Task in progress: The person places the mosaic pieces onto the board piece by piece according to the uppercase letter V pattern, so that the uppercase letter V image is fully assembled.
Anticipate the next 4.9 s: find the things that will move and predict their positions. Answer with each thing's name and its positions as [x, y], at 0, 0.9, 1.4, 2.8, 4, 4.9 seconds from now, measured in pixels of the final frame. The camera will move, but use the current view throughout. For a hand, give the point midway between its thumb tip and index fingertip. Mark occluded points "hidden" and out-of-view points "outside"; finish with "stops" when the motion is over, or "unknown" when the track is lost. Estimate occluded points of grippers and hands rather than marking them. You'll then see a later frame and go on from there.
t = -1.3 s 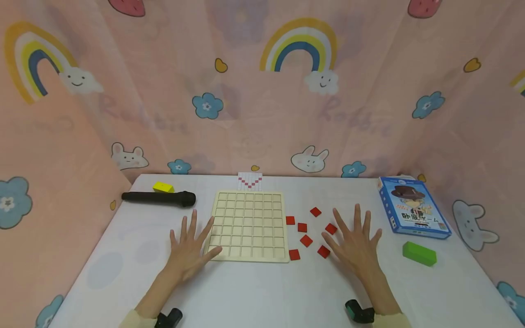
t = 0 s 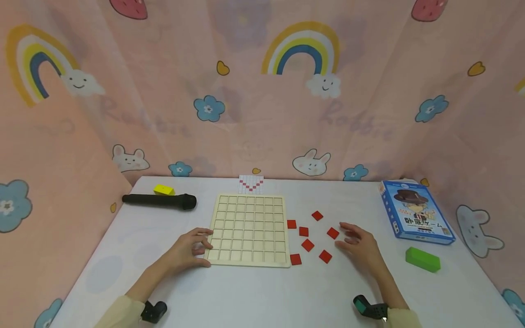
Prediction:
red square mosaic tile: [333, 233] [336, 232] [337, 233] [315, 238] [292, 239] [280, 240]
right hand: [344, 230] [347, 229] [348, 230] [328, 234] [304, 236] [291, 237]

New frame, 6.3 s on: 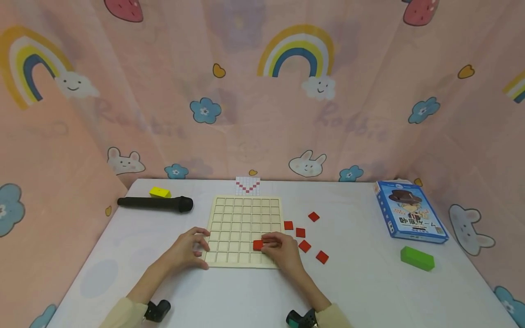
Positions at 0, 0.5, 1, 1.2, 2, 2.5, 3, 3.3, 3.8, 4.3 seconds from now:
red square mosaic tile: [258, 245] [249, 246] [245, 246] stops
red square mosaic tile: [322, 257] [322, 257] [322, 257] [322, 257] [322, 257] [324, 256] [325, 249] [326, 243] [325, 238] [324, 238]
right hand: [269, 242] [260, 243] [257, 243] [264, 242] [327, 248] [333, 251] [335, 243] [336, 238] stops

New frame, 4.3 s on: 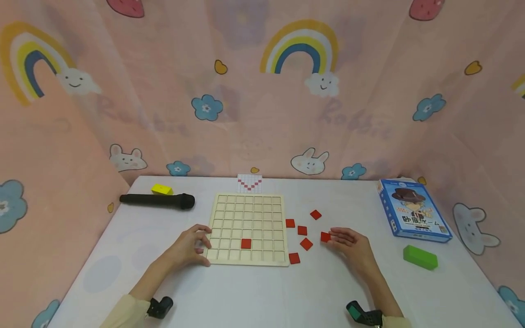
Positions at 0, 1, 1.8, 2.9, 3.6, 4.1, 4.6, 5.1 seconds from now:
red square mosaic tile: [326, 237] [304, 234] [284, 229] [258, 231] [243, 234] [238, 234] stops
right hand: [338, 233] [315, 230] [293, 226] [268, 227] [252, 229] [247, 229] [251, 228] [287, 230]

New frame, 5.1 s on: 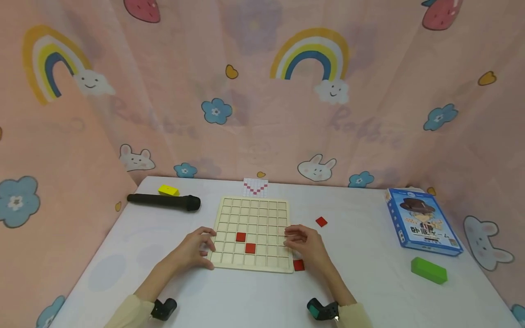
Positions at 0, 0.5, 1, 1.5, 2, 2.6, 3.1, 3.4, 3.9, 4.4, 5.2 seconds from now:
red square mosaic tile: [322, 221] [322, 221] [321, 221] [316, 224] [309, 225] [296, 223] [279, 224] [269, 225] [252, 226] [242, 226] [236, 227]
right hand: [292, 235] [330, 221] [330, 219] [325, 220] [319, 220] [307, 219] [288, 220] [278, 221] [261, 222] [251, 223] [247, 222]

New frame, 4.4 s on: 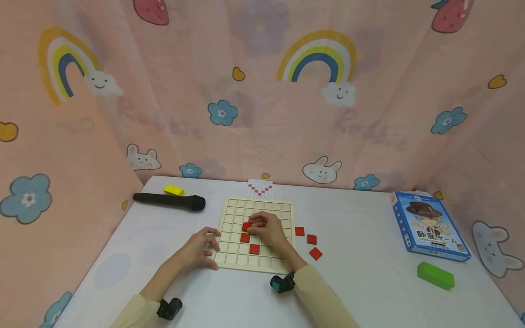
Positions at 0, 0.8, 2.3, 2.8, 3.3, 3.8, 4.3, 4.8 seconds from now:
red square mosaic tile: [312, 240] [312, 240] [312, 240] [312, 240] [312, 237] [312, 238] [313, 236] [313, 228]
right hand: [256, 224] [252, 223] [325, 232] [322, 235] [324, 235] [322, 236] [323, 234] [323, 227]

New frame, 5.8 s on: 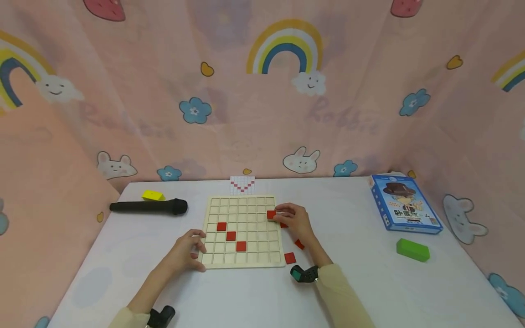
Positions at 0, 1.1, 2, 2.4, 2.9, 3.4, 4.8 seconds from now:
red square mosaic tile: [272, 214] [238, 216] [221, 218] [218, 217] [212, 218] stops
right hand: [282, 212] [248, 213] [231, 214] [228, 214] [225, 214] [240, 211] [309, 242]

